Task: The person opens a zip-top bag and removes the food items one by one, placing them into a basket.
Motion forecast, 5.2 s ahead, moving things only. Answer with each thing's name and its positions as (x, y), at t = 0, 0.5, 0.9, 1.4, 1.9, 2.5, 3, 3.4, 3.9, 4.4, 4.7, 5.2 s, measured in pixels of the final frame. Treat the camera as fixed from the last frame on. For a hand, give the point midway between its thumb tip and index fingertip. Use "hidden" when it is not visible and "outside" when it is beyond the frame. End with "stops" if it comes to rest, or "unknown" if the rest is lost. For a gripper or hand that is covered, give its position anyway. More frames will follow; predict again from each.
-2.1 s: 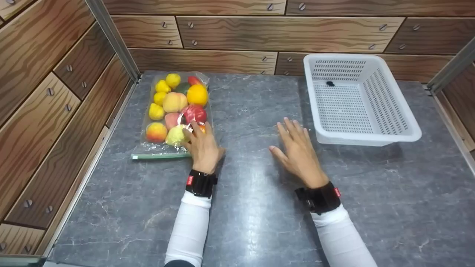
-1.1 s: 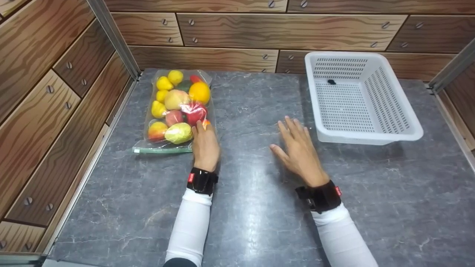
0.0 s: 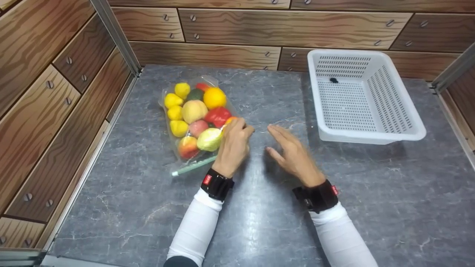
clear zip-top bag of fruit: (198, 122) (212, 131) (213, 133) (217, 132) (221, 129) (228, 124) (244, 116) (253, 115) (254, 115) (257, 117) stops
yellow-green pear: (209, 139) (225, 150) (225, 152) (234, 149) (243, 146) (248, 140) (256, 131) (261, 130) (265, 131) (269, 134) stops
small red-yellow mango: (230, 122) (246, 132) (250, 134) (255, 136) (258, 134) (266, 127) (279, 125) (285, 129) (289, 133) (295, 134) stops
left hand: (255, 136) (276, 142) (273, 145) (252, 168) (245, 168) (240, 145) (244, 131) (245, 126) (252, 133) (264, 139) (254, 136) (253, 141)
right hand: (274, 141) (273, 144) (275, 144) (280, 139) (286, 136) (297, 132) (310, 133) (316, 139) (309, 143) (275, 142) (279, 140) (275, 141)

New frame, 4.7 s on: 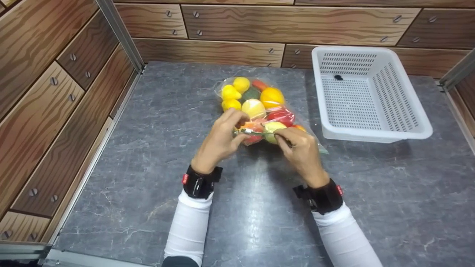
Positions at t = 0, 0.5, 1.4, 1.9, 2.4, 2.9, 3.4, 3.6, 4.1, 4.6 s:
clear zip-top bag of fruit: (260, 115) (261, 115) (261, 116) (261, 115) (256, 110) (253, 107) (251, 106) (251, 106) (251, 107) (250, 113)
yellow-green pear: (274, 131) (274, 133) (277, 132) (275, 131) (269, 126) (265, 122) (260, 119) (258, 117) (258, 118) (258, 133)
small red-yellow mango: (299, 131) (300, 132) (301, 137) (299, 135) (294, 133) (289, 130) (285, 128) (285, 126) (285, 126) (282, 139)
left hand: (257, 134) (255, 138) (261, 142) (251, 136) (239, 123) (226, 117) (218, 114) (216, 113) (215, 114) (224, 122)
right hand: (282, 138) (278, 139) (269, 142) (273, 141) (279, 138) (288, 134) (299, 132) (305, 132) (310, 134) (303, 152)

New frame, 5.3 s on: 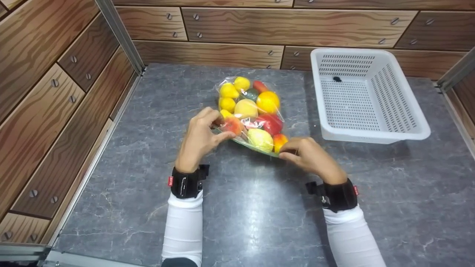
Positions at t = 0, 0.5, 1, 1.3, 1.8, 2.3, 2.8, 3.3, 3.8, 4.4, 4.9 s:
yellow-green pear: (260, 140) (261, 141) (259, 144) (265, 143) (263, 144) (261, 143) (262, 135) (261, 143) (257, 141) (259, 133) (263, 131)
small red-yellow mango: (280, 143) (280, 144) (282, 139) (285, 137) (284, 138) (281, 136) (284, 133) (282, 142) (277, 140) (280, 132) (283, 130)
left hand: (236, 135) (237, 137) (240, 137) (250, 130) (247, 142) (238, 150) (235, 129) (238, 134) (239, 132) (234, 138) (239, 135)
right hand: (285, 159) (291, 149) (299, 134) (301, 131) (299, 134) (299, 133) (302, 132) (290, 142) (289, 139) (294, 134) (298, 133)

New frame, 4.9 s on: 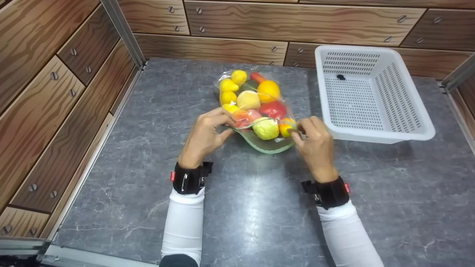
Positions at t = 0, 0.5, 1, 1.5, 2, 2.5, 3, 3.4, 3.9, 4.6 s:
yellow-green pear: (266, 128) (268, 129) (270, 129) (268, 130) (268, 134) (267, 137) (272, 139) (272, 141) (278, 149) (290, 145)
left hand: (241, 133) (245, 133) (249, 134) (251, 136) (253, 138) (254, 137) (254, 137) (253, 136) (251, 135) (249, 135)
right hand: (301, 131) (307, 131) (280, 146) (277, 137) (273, 139) (274, 142) (275, 144) (278, 146) (282, 152) (296, 148)

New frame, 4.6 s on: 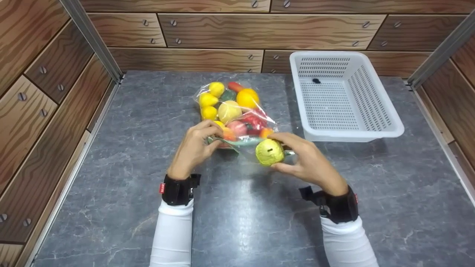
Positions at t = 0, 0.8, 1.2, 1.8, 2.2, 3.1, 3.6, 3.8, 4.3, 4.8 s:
yellow-green pear: (269, 152) (319, 115) (325, 109) (317, 117) (316, 117) (316, 119) stops
right hand: (276, 154) (327, 119) (331, 112) (320, 120) (320, 124) (316, 119) (285, 139) (274, 154) (265, 161) (267, 153)

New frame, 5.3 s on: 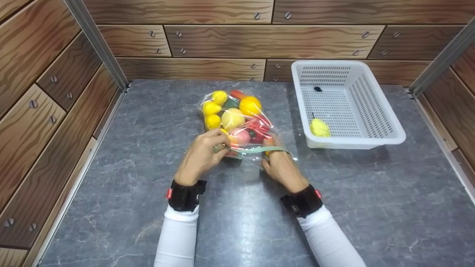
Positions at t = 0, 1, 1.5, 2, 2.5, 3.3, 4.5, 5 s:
small red-yellow mango: (269, 148) (267, 153) (265, 160) (282, 165) (293, 160) (324, 134) (338, 127) (332, 133)
right hand: (270, 153) (270, 158) (270, 165) (285, 168) (296, 162) (328, 136) (341, 128) (338, 129)

